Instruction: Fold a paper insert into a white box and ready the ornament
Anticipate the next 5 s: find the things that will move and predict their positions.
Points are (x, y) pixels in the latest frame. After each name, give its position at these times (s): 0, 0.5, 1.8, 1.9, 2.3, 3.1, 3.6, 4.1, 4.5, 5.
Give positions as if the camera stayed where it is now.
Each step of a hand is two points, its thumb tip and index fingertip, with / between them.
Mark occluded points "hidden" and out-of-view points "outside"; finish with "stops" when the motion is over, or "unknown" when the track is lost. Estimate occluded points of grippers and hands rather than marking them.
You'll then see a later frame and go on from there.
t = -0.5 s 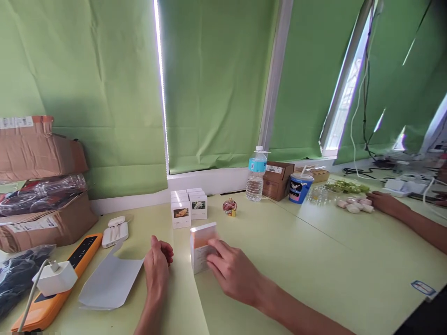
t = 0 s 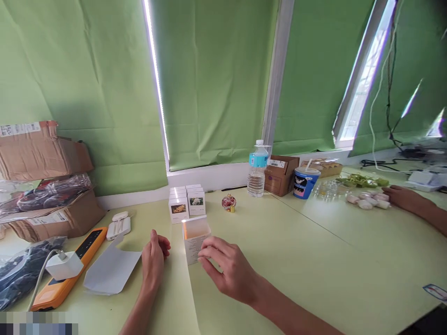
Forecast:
small white open-top box: (197, 239) (214, 233) (214, 233) (214, 233) (214, 233) (205, 246) (211, 250) stops
white paper insert: (112, 269) (97, 276) (197, 243) (197, 244) (205, 255) (226, 222) (214, 229) (211, 232) (214, 232) (213, 235)
left hand: (158, 231)/(170, 247) (145, 235)/(141, 234) (185, 256)/(181, 252) (193, 269)/(190, 252) (193, 275)/(195, 259) (192, 247)/(189, 231) (194, 251)/(190, 235) (193, 253)/(190, 236) (193, 256)/(195, 235) (197, 257)/(196, 239)
right hand: (204, 262)/(199, 261) (202, 279)/(209, 288) (205, 266)/(201, 248) (208, 267)/(199, 244) (209, 253)/(208, 250) (233, 223)/(234, 224) (226, 232)/(222, 224) (226, 230)/(224, 219) (228, 228)/(225, 218) (226, 232)/(222, 225)

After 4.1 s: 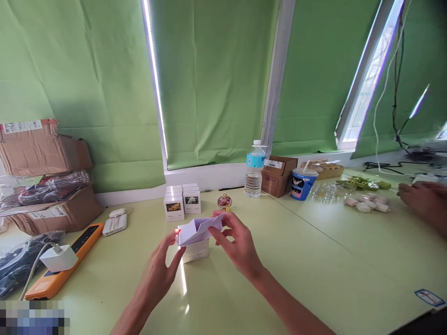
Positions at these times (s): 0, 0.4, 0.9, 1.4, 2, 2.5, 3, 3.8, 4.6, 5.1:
small white open-top box: (195, 249) (196, 249) (198, 249) (198, 247) (194, 237) (188, 232) (186, 229) stops
white paper insert: (199, 230) (202, 229) (200, 233) (198, 237) (192, 224) (186, 216) (187, 213) (182, 211) stops
red and gold ornament: (224, 202) (224, 202) (224, 202) (224, 202) (224, 202) (224, 202) (219, 199) (204, 235) (196, 251) (206, 248)
left hand: (182, 249)/(180, 233) (182, 253)/(184, 232) (185, 254)/(185, 236) (191, 255)/(188, 237) (185, 248)/(184, 237) (184, 248)/(183, 238) (182, 244)/(181, 235) (177, 246)/(176, 237) (171, 239)/(168, 236) (201, 254)/(201, 243)
right hand: (212, 228)/(213, 217) (215, 226)/(213, 216) (213, 230)/(210, 223) (210, 236)/(205, 225) (212, 231)/(207, 222) (224, 217)/(235, 203) (216, 203)/(227, 194) (208, 235)/(217, 219) (212, 232)/(213, 223) (212, 254)/(214, 254)

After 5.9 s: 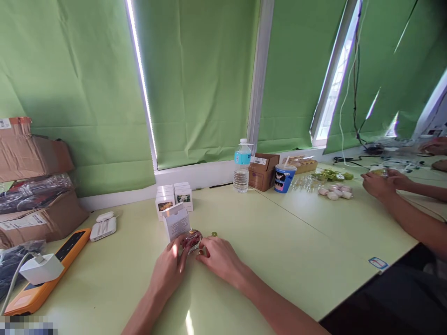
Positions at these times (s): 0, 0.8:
red and gold ornament: (192, 242) (196, 251)
left hand: (188, 247)/(189, 236) (195, 255)/(197, 249)
right hand: (201, 255)/(202, 255) (201, 238)/(194, 235)

